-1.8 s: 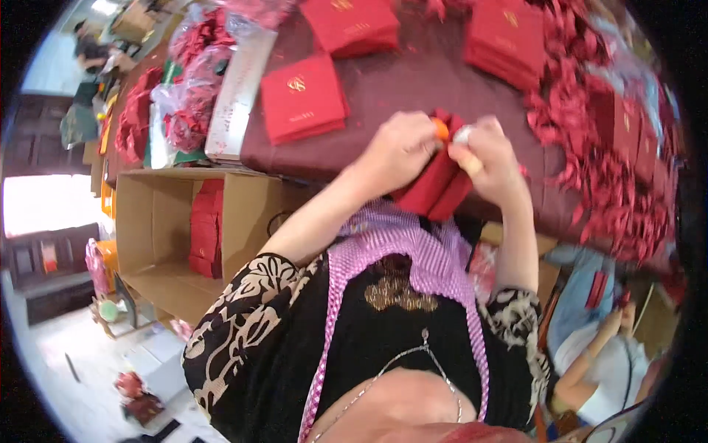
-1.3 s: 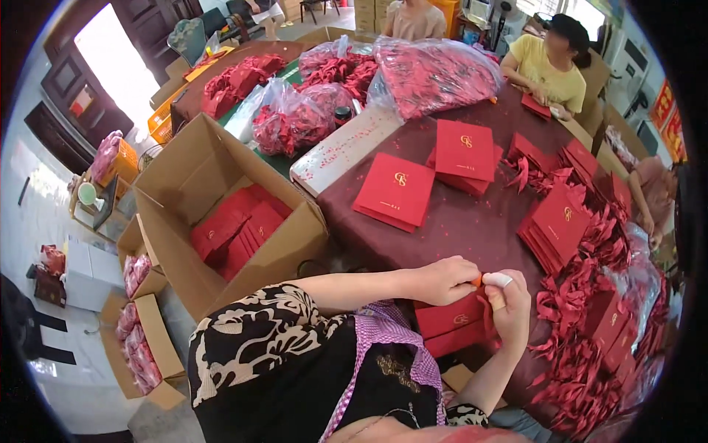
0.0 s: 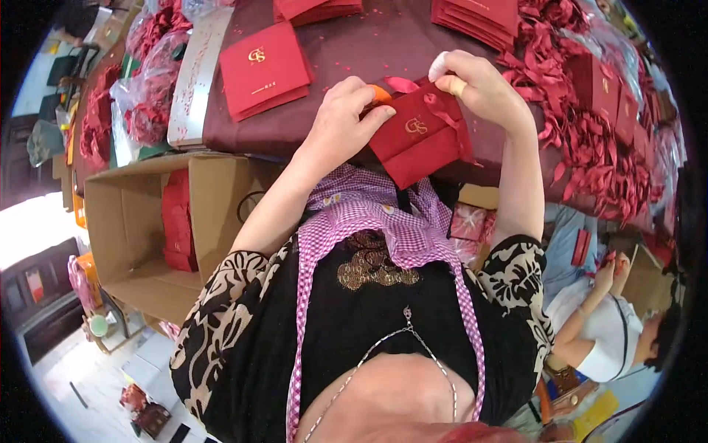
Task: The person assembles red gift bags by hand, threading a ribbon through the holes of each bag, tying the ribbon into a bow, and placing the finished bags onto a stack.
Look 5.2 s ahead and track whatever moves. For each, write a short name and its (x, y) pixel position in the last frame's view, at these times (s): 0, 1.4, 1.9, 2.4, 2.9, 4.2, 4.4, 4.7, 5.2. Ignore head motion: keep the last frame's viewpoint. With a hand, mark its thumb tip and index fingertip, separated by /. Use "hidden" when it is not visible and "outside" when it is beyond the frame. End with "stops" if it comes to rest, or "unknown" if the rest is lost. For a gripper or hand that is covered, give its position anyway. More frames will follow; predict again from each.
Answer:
red gift bag with gold logo: (420, 133) (408, 101) (410, 98) (408, 90) (409, 83) (420, 111) (420, 148) (412, 162) (442, 158)
red satin ribbon: (442, 113) (442, 79) (424, 72) (424, 73) (408, 61) (405, 72) (405, 92) (415, 130) (409, 105)
left hand: (385, 110)/(380, 101) (367, 82)/(359, 79) (365, 88)/(368, 81) (371, 89)/(375, 83) (401, 102)/(394, 103) (409, 118)/(405, 115) (406, 134)/(404, 129) (400, 122)/(404, 130) (363, 83)/(368, 78)
right hand: (443, 79)/(439, 75) (500, 117)/(494, 96) (412, 119)/(409, 109) (395, 111)/(400, 108) (400, 102)/(415, 108) (445, 111)/(441, 94) (427, 131)/(410, 108) (433, 168)/(434, 161) (452, 125)/(453, 121)

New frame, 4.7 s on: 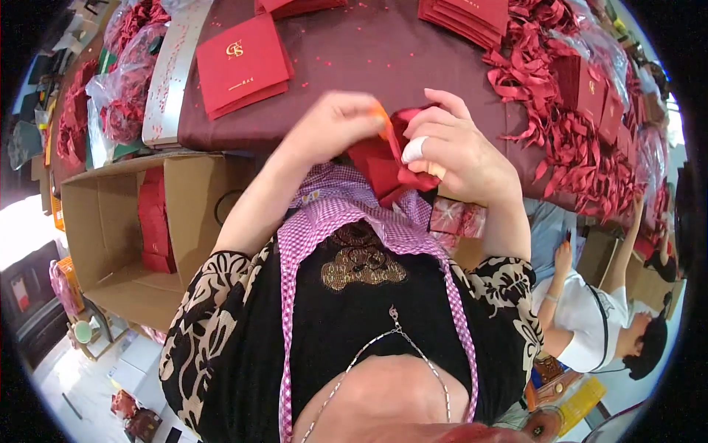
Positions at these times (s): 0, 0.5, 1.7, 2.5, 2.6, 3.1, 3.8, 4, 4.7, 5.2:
red gift bag with gold logo: (393, 161) (424, 157) (395, 103) (384, 106) (384, 106) (386, 113) (391, 120) (392, 120) (394, 123) (399, 134)
red satin ribbon: (396, 127) (390, 100) (342, 51) (345, 52) (344, 52) (343, 56) (355, 62) (354, 60) (354, 62) (361, 67)
red satin ribbon: hidden hidden hidden (481, 105) (481, 104) (478, 106) (478, 110) (480, 110) (487, 114) (490, 119)
left hand: (381, 119)/(384, 127) (342, 78)/(348, 73) (365, 77)/(371, 61) (366, 83)/(367, 68) (367, 83)/(368, 69) (372, 82)/(372, 71) (381, 88)/(384, 76) (383, 89)/(386, 74) (388, 88)/(394, 77) (387, 95)/(391, 90)
right hand: (415, 167)/(416, 160) (435, 123)/(436, 118) (514, 137)/(511, 121) (405, 80)/(407, 69) (402, 80)/(403, 70) (395, 77)/(401, 74) (399, 79)/(402, 73) (403, 84)/(405, 78) (410, 87)/(414, 83) (422, 81)/(409, 65)

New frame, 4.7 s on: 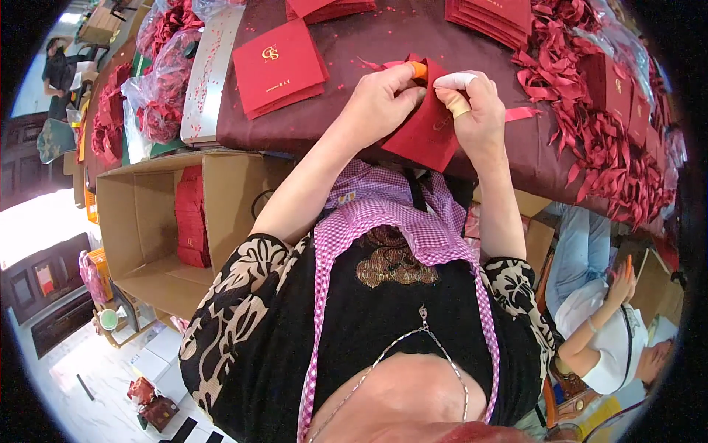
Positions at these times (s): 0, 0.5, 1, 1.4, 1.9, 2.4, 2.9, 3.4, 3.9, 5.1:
red gift bag with gold logo: (427, 124) (432, 136) (433, 142) (442, 141) (430, 103) (416, 78) (416, 78) (416, 78) (434, 103) (433, 109)
red satin ribbon: (387, 65) (394, 70) (396, 114) (396, 97) (395, 72) (393, 43) (393, 43) (393, 43) (394, 42) (419, 57)
red satin ribbon: (515, 114) (518, 120) (413, 82) (433, 90) (456, 82) (500, 130) (500, 130) (500, 130) (469, 94) (455, 76)
left hand: (421, 91)/(426, 80) (420, 98)/(424, 93) (365, 61)/(367, 53) (412, 122)/(407, 112) (408, 64)/(407, 53) (472, 64)/(488, 85) (477, 99)/(481, 111) (432, 79)/(436, 76) (391, 88)/(381, 73) (403, 88)/(407, 81)
right hand: (441, 89)/(445, 86) (452, 84)/(439, 68) (458, 92)/(452, 88) (449, 88)/(441, 83) (481, 83)/(475, 48) (471, 125)/(461, 60) (436, 122)/(442, 73) (485, 117)/(483, 88) (509, 132)/(513, 126) (438, 115)/(440, 100)

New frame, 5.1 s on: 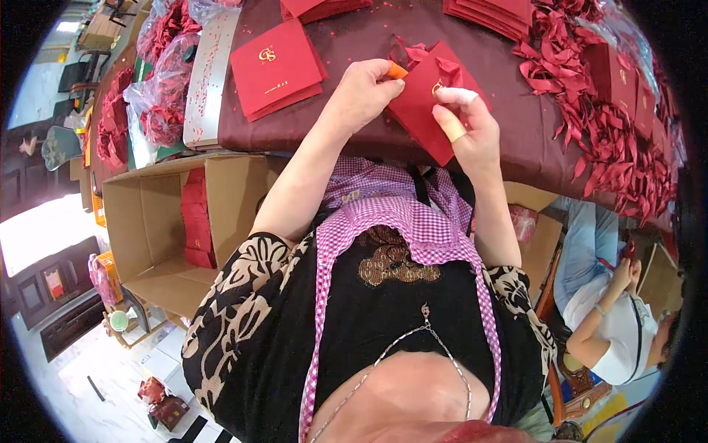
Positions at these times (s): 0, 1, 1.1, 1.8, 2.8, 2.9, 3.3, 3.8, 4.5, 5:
red gift bag with gold logo: (431, 105) (434, 98) (434, 99) (436, 93) (453, 140) (454, 129) (443, 130) (439, 149) (423, 117) outside
red satin ribbon: (414, 52) (412, 55) (412, 55) (400, 56) hidden hidden hidden hidden hidden hidden
red satin ribbon: (450, 70) (452, 70) (452, 69) (446, 64) (423, 85) (439, 75) (451, 112) (457, 126) (429, 68) hidden
left hand: (401, 85)/(405, 77) (407, 91)/(413, 82) (407, 92)/(412, 83) (413, 100)/(419, 91) (372, 71)/(380, 70) (395, 97)/(400, 92) (411, 109)/(421, 111) (416, 119)/(426, 122) (398, 85)/(411, 90) (396, 54)/(417, 70)
right hand: (437, 111)/(439, 95) (427, 103)/(434, 100) (427, 103)/(434, 100) (437, 106)/(441, 104) (468, 110)/(470, 105) (468, 101)/(471, 95) (479, 85)/(470, 71) (467, 80)/(461, 72) (441, 171)/(439, 91) (564, 5)/outside

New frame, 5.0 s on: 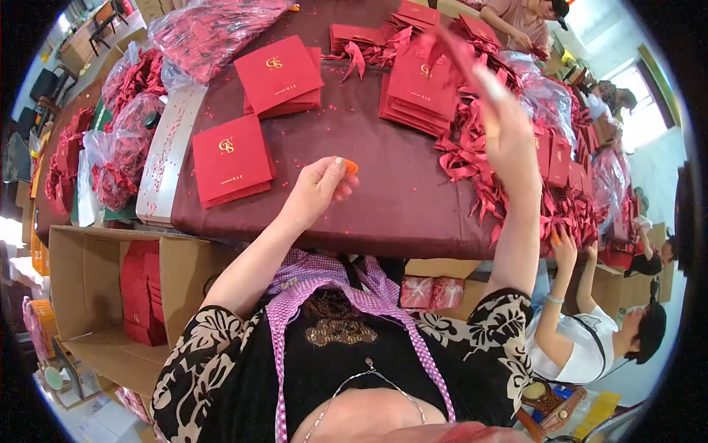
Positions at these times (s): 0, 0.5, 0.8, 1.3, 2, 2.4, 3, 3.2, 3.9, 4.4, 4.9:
red gift bag with gold logo: (459, 61) (421, 84) (419, 82) (426, 85) stops
stack of flat red gift bags: (232, 159) (232, 159) (232, 159) (241, 155) (242, 170) (255, 175) (317, 157) (321, 167) (335, 178) (334, 191) (334, 193)
red gift bag with gold logo: hidden hidden hidden hidden hidden hidden hidden (330, 162) (343, 171) (347, 176) (389, 157)
left hand: (339, 159)/(354, 171) (349, 185)/(347, 182) (341, 178)/(342, 174) (219, 138)/(199, 134) (222, 159)/(202, 149) (228, 161)/(208, 149) (285, 146)/(286, 125) (296, 153)/(293, 130) (309, 157)/(302, 148) (328, 158)/(330, 140) (364, 140)/(368, 133)
right hand: (483, 108)/(476, 70) (415, 110)/(414, 85) (412, 107)/(414, 82) (405, 91)/(404, 77) (257, 170)/(269, 152) (271, 174)/(278, 150) (335, 201)/(337, 168) (339, 209)/(331, 180) (366, 200)/(381, 174) (348, 220)/(372, 170) (405, 202)/(411, 171)

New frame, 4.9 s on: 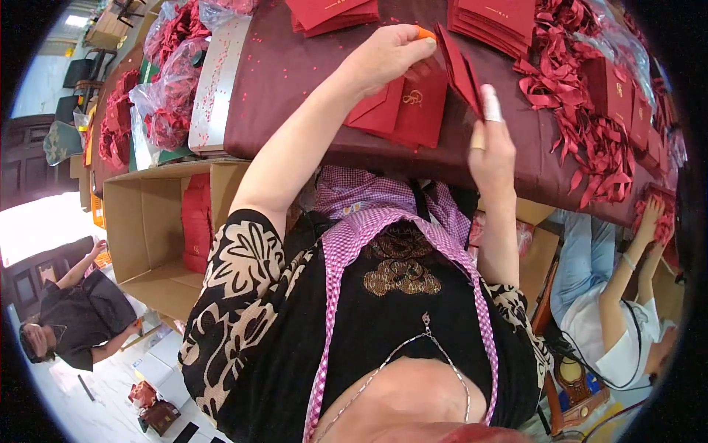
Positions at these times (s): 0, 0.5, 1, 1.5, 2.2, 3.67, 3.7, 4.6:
stack of flat red gift bags: (400, 109) (384, 108) (339, 91) (344, 83) (334, 86) stops
red gift bag with gold logo: (461, 71) (527, 99) (502, 106) (499, 90) (448, 89) (449, 128) stops
red satin ribbon: hidden hidden hidden hidden hidden (532, 95) (531, 94) (520, 70)
left hand: (431, 51)/(436, 45) (400, 96)/(391, 57) (318, 64)/(311, 60) (303, 87)/(307, 78) (375, 91)/(381, 84) (424, 104)/(417, 89) (423, 104)/(416, 89) (424, 99)/(422, 86)
right hand: (481, 123)/(487, 88) (536, 142)/(544, 124) (516, 147)/(519, 125) (513, 136)/(518, 118) (478, 133)/(472, 103) (533, 109)/(534, 100) (534, 107)/(535, 98) (534, 55)/(533, 43)

